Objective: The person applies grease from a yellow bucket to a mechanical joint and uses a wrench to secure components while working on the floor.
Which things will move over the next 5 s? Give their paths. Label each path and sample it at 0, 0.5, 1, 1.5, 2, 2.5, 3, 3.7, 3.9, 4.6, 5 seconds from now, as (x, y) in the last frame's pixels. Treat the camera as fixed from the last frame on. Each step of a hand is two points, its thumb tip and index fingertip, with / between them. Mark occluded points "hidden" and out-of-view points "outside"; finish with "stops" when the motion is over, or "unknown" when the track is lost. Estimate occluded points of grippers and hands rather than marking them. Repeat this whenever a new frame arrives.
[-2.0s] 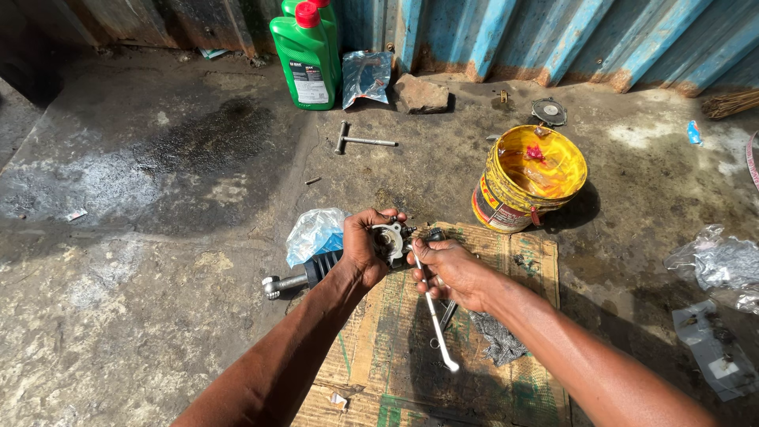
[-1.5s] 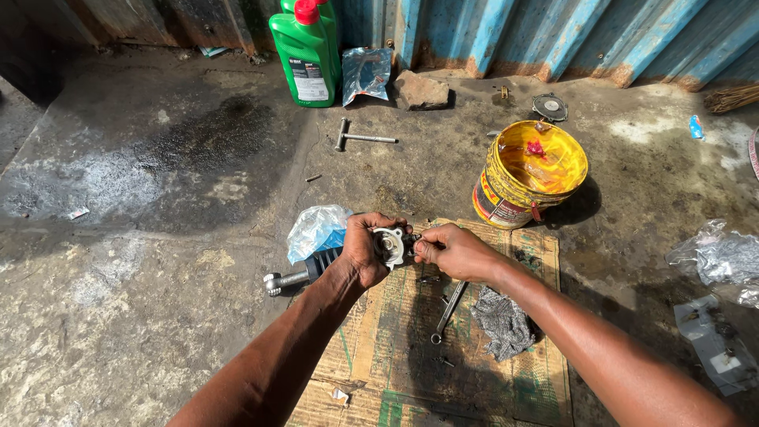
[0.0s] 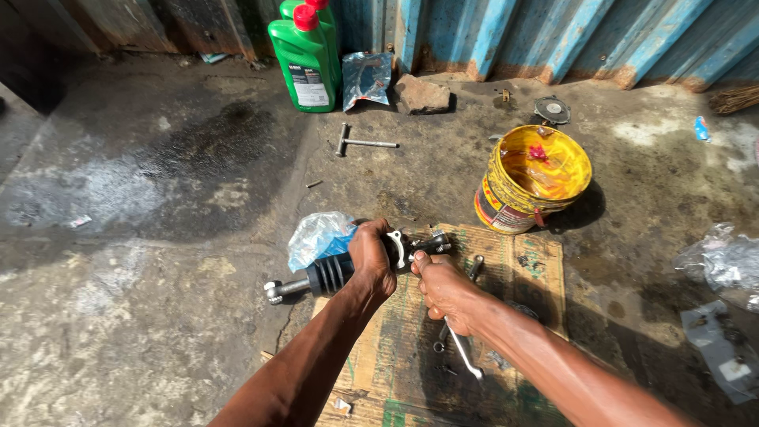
silver cast metal housing: (397, 250) (392, 258) (393, 258) (392, 254) (395, 253) (387, 256) (398, 277) (404, 257) (402, 259) (400, 277) (403, 279)
long steel ring wrench: (452, 327) hidden hidden hidden hidden hidden (462, 254) (452, 288) (449, 297) (471, 256) (475, 274)
left hand: (388, 225)/(384, 222) (390, 231)/(397, 233) (397, 233)/(403, 225) (392, 231)/(396, 222) (389, 229)/(394, 230) (390, 229)/(401, 235) (416, 258)/(423, 271) (401, 229)/(395, 226) (403, 233)/(407, 237) (408, 255)/(416, 264) (413, 251)/(413, 255)
right hand: (422, 253)/(415, 278) (417, 258)/(427, 278) (410, 267)/(419, 288) (416, 263)/(421, 286) (413, 259)/(420, 284) (420, 266)/(425, 292) (428, 272)/(437, 271) (428, 245)/(423, 257) (426, 251)/(423, 265) (443, 275)/(440, 277) (434, 272)/(441, 276)

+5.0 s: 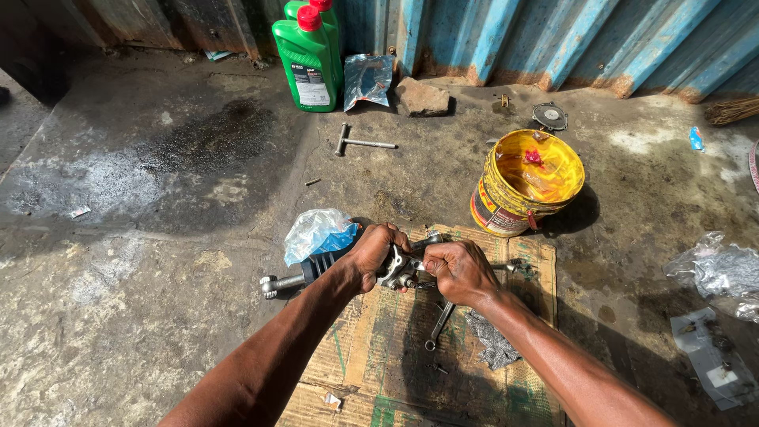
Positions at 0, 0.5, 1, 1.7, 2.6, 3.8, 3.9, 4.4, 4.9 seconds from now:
silver cast metal housing: (398, 269) (403, 265) (404, 263) (405, 261) (408, 259) (381, 235) (391, 236) (393, 228) (381, 239)
long steel ring wrench: (468, 266) hidden hidden hidden hidden (467, 330) stops
left hand: (409, 242)/(409, 246) (409, 240)/(406, 242) (407, 236)/(400, 237) (406, 232)/(393, 229) (406, 235)/(407, 235) (374, 212)/(391, 216) (386, 212)/(404, 215) (383, 205)/(394, 207) (369, 207)/(388, 212)
right hand: (429, 263)/(436, 267) (432, 257)/(439, 271) (430, 252)/(438, 271) (435, 254)/(436, 273) (430, 244)/(438, 263) (470, 289)/(466, 279) (462, 278)/(461, 269) (458, 262)/(448, 248) (441, 287)/(436, 277)

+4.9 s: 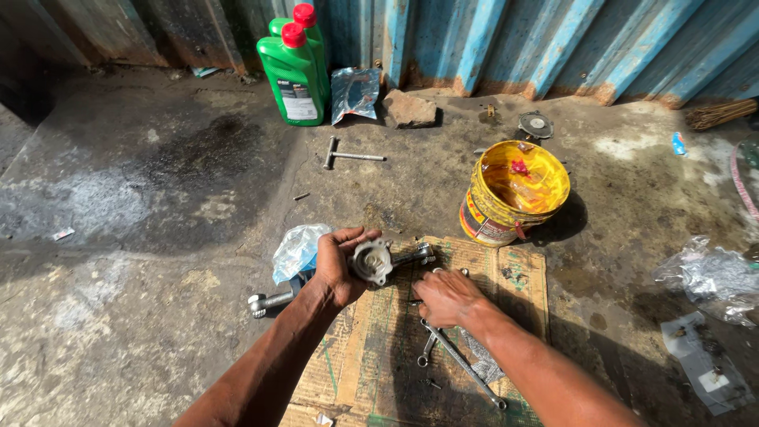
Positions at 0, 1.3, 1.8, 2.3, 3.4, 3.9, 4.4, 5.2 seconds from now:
silver cast metal housing: (371, 262) (420, 236) (420, 213) (417, 212) (435, 235) (435, 216) (426, 220) (390, 282)
small metal shaft: (416, 300) (448, 195) (447, 173) (442, 173) (462, 190) (464, 172) (453, 177) (411, 244)
left hand: (357, 230)/(377, 234) (432, 197)/(442, 205) (433, 175)/(442, 188) (429, 177)/(436, 189) (447, 194)/(455, 205) (451, 176)/(456, 189) (440, 179)/(446, 192) (404, 247)/(412, 250)
right hand: (434, 307)/(429, 297) (553, 184)/(525, 162) (555, 195)/(505, 173) (578, 192)/(541, 178) (577, 216)/(543, 200) (524, 183)/(506, 153) (527, 181)/(498, 159) (465, 267)/(415, 234)

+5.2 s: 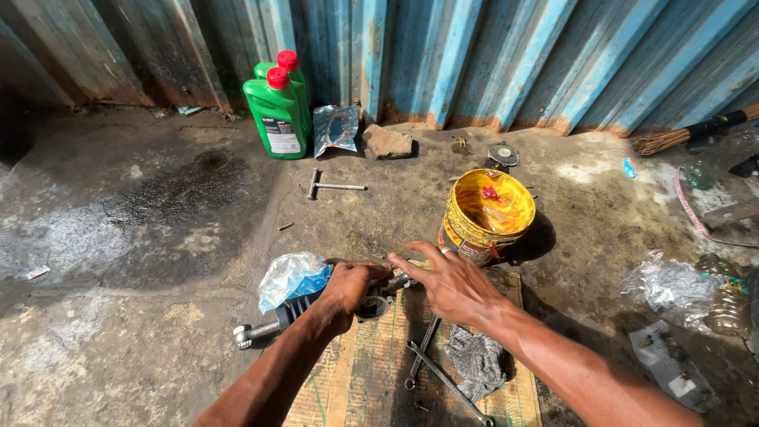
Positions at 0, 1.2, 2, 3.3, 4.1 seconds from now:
left hand: (383, 271)/(391, 274) (391, 287)/(391, 292) (379, 271)/(387, 280) (386, 271)/(393, 283) (388, 268)/(392, 278)
right hand: (440, 288)/(393, 259) (451, 295)/(414, 267) (445, 299)/(392, 264) (452, 281)/(412, 250) (437, 283)/(404, 250)

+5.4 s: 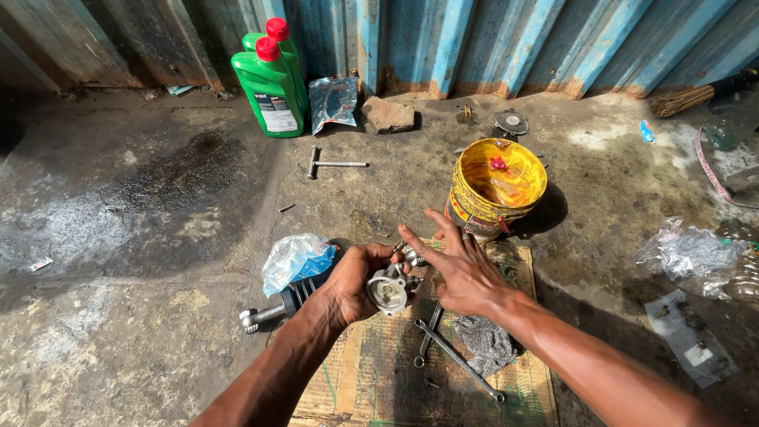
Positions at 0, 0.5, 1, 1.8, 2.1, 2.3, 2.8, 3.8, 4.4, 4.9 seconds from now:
silver cast metal housing: (388, 292) (393, 293) (387, 292) (388, 295) (381, 297) (381, 286) (380, 294) (388, 312) (396, 305) (397, 290)
small metal shaft: (398, 247) (400, 249) (398, 245) (405, 250) hidden hidden hidden (407, 272) (402, 258) (406, 254)
gray rag: (485, 343) (485, 343) (485, 343) (485, 343) (485, 343) (485, 343) (480, 348) (478, 357) stops
left hand: (390, 246)/(393, 259) (392, 248)/(394, 262) (389, 243)/(392, 258) (397, 262)/(402, 274) (387, 262)/(390, 281) (382, 245)/(391, 262) (380, 255)/(387, 266) (397, 274)/(403, 289) (408, 273)/(411, 283) (416, 280)/(406, 285)
right hand: (449, 281)/(399, 230) (452, 275)/(400, 230) (459, 269)/(410, 221) (421, 274)/(403, 250) (435, 270)/(408, 223) (467, 291)/(410, 254) (511, 334)/(498, 327) (426, 283)/(429, 279) (415, 272)/(411, 271) (418, 263)/(415, 272)

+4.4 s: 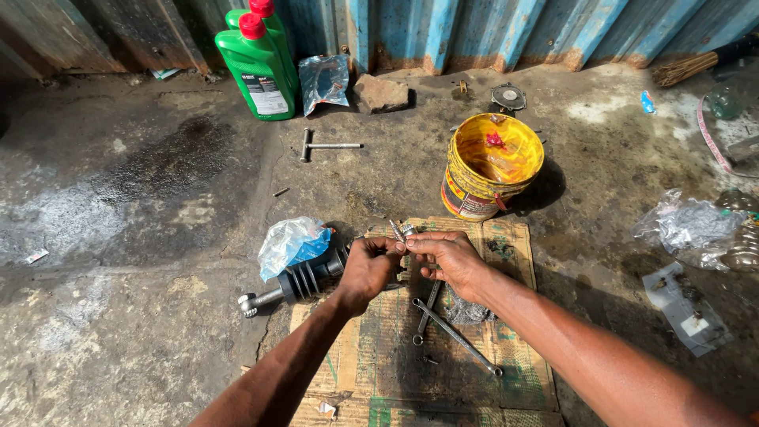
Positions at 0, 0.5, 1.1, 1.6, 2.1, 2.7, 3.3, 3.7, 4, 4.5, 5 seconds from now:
silver cast metal housing: (391, 279) (393, 263) (378, 250) (382, 249) (387, 251) (386, 252) (384, 254) (379, 251) (386, 253) stops
small metal shaft: (397, 232) (400, 228) (392, 250) (390, 251) hidden hidden hidden hidden hidden hidden hidden
left hand: (403, 247)/(406, 257) (411, 253)/(402, 259) (358, 229)/(372, 229) (363, 223)/(376, 228) (371, 229)/(383, 230) (373, 231)/(383, 235) (377, 236)/(391, 236) (370, 236)/(386, 233) (375, 238)/(396, 233) (373, 244)/(392, 235) (379, 241)/(403, 240)
right hand: (410, 245)/(406, 245) (413, 237)/(411, 245) (404, 253)/(404, 249) (397, 255)/(397, 248) (409, 257)/(400, 253) (411, 254)/(395, 253) (405, 276)/(385, 263) (416, 277)/(386, 265) (426, 269)/(400, 245) (424, 284)/(402, 226) (430, 277)/(398, 225)

